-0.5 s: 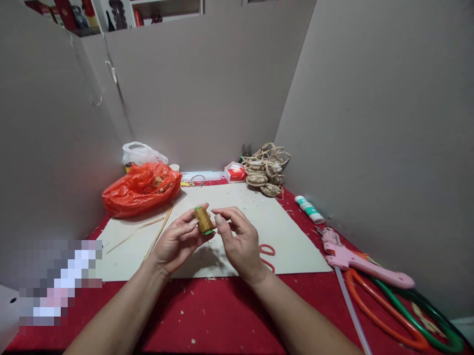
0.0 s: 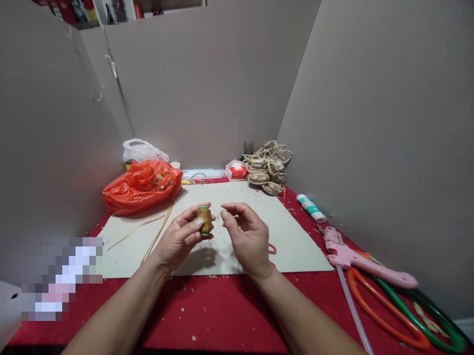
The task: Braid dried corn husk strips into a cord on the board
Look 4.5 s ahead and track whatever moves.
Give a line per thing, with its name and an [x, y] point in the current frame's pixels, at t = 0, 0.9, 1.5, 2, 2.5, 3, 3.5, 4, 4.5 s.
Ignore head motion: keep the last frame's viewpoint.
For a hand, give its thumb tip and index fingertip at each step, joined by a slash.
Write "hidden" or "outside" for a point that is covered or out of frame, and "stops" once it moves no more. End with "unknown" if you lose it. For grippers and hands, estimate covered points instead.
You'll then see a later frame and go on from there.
spool of golden thread with green ends: [204, 221] [204, 228] [193, 224] [199, 226] [175, 220] [178, 230] [176, 232] [173, 234] [159, 222]
left hand: [203, 222]/[208, 206] [214, 234]/[215, 218] [192, 212]/[205, 216] [202, 217]/[209, 219] [181, 206]/[185, 210] [189, 212]/[187, 214] [206, 222]/[204, 228] [187, 212]/[181, 217] [164, 199]/[163, 206]
right hand: [224, 214]/[222, 209] [215, 222]/[213, 228] [223, 208]/[224, 214] [248, 198]/[249, 203] [267, 190]/[267, 197] [289, 183]/[290, 191] [209, 224]/[211, 229] [207, 226]/[205, 221] [213, 219]/[209, 219]

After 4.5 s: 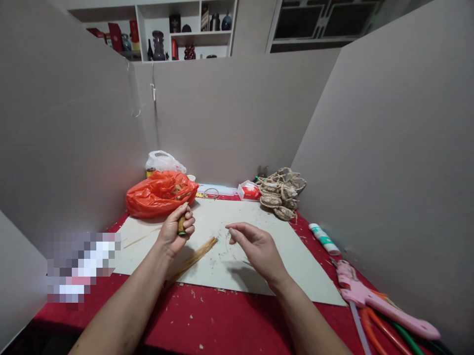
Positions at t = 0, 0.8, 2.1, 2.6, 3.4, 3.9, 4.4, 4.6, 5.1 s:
spool of golden thread with green ends: [181, 225] [198, 246] [204, 234] [189, 231] [196, 234] [196, 234] [192, 230] [199, 236] [212, 245]
left hand: [188, 206]/[186, 211] [217, 229]/[218, 221] [223, 231]/[220, 236] [197, 213]/[195, 215] [205, 220]/[202, 219] [208, 220]/[202, 223] [203, 215]/[198, 218] [211, 222]/[206, 226] [224, 230]/[219, 234]
right hand: [232, 230]/[227, 230] [238, 233]/[230, 215] [227, 234]/[220, 219] [237, 227]/[232, 216] [254, 229]/[245, 214] [255, 231]/[246, 215] [240, 233]/[235, 220] [245, 221]/[242, 207] [221, 240]/[218, 249]

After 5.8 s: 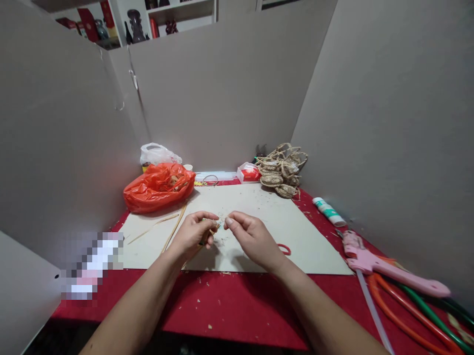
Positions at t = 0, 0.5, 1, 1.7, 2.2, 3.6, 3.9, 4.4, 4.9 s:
spool of golden thread with green ends: [205, 236] [196, 232] [197, 222] [192, 219] [199, 219] [202, 230] [203, 231] [206, 236] [215, 245]
small red-handled scissors: [281, 249] [281, 249] [281, 249] [274, 250] [272, 250] [238, 276] [226, 266] [225, 257] [226, 254]
left hand: [219, 224]/[218, 218] [209, 211]/[214, 226] [218, 221]/[209, 224] [215, 218]/[201, 218] [218, 219]/[207, 219] [205, 202]/[212, 220] [205, 203]/[212, 220] [208, 206]/[219, 223] [215, 211]/[227, 239]
right hand: [228, 218]/[229, 231] [227, 219]/[227, 231] [220, 228]/[220, 240] [239, 240]/[235, 253] [281, 243]/[274, 237] [234, 294]/[245, 305] [218, 283]/[235, 292] [218, 267]/[230, 279] [219, 258]/[222, 275]

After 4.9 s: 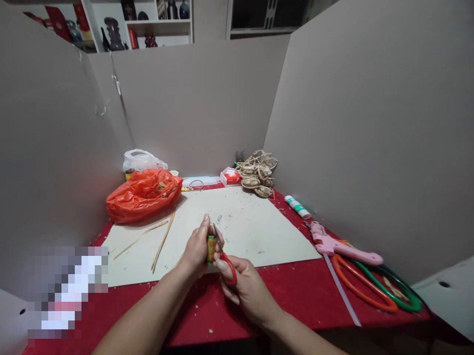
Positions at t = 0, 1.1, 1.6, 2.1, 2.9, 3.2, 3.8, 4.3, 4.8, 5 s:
spool of golden thread with green ends: [211, 248] [211, 247] [214, 250] [216, 254] [203, 240] [197, 236] [209, 191] [282, 193] stops
small red-handled scissors: [222, 255] [231, 265] [230, 262] [233, 258] [259, 245] stops
left hand: [208, 215]/[221, 241] [203, 214]/[221, 231] [207, 217]/[225, 232] [208, 221]/[228, 239] [192, 210]/[212, 226] [190, 208]/[208, 222] [224, 189]/[223, 187] [292, 162]/[287, 163] [245, 186]/[234, 197] [236, 210]/[228, 211]
right hand: [217, 260]/[220, 277] [225, 268]/[231, 297] [225, 265]/[237, 290] [228, 261]/[231, 285] [235, 241]/[233, 229] [207, 245]/[211, 260] unknown

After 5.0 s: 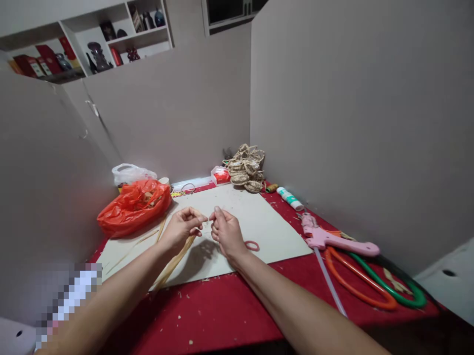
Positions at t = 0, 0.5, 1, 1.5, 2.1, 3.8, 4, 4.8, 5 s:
left hand: [207, 218]/[202, 219] [202, 221]/[210, 222] [202, 213]/[203, 217] [181, 230]/[190, 243] [188, 234]/[192, 241] [188, 248]/[195, 258] [190, 253]/[197, 262] stops
right hand: [216, 207]/[214, 220] [202, 214]/[206, 230] [209, 212]/[206, 229] [191, 243]/[196, 258] [187, 252]/[191, 268] unknown

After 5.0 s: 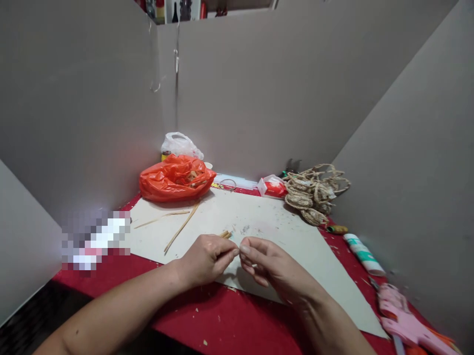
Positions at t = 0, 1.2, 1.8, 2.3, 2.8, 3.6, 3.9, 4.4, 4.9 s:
left hand: [235, 251]/[235, 262] [231, 247]/[229, 260] [229, 250]/[226, 257] [230, 252]/[227, 260] [230, 242]/[222, 249] [231, 243]/[222, 246] [231, 234]/[220, 240] [228, 225]/[217, 233] [238, 240]/[227, 249]
right hand: [239, 244]/[244, 258] [238, 240]/[230, 243] [232, 253]/[232, 256] unknown

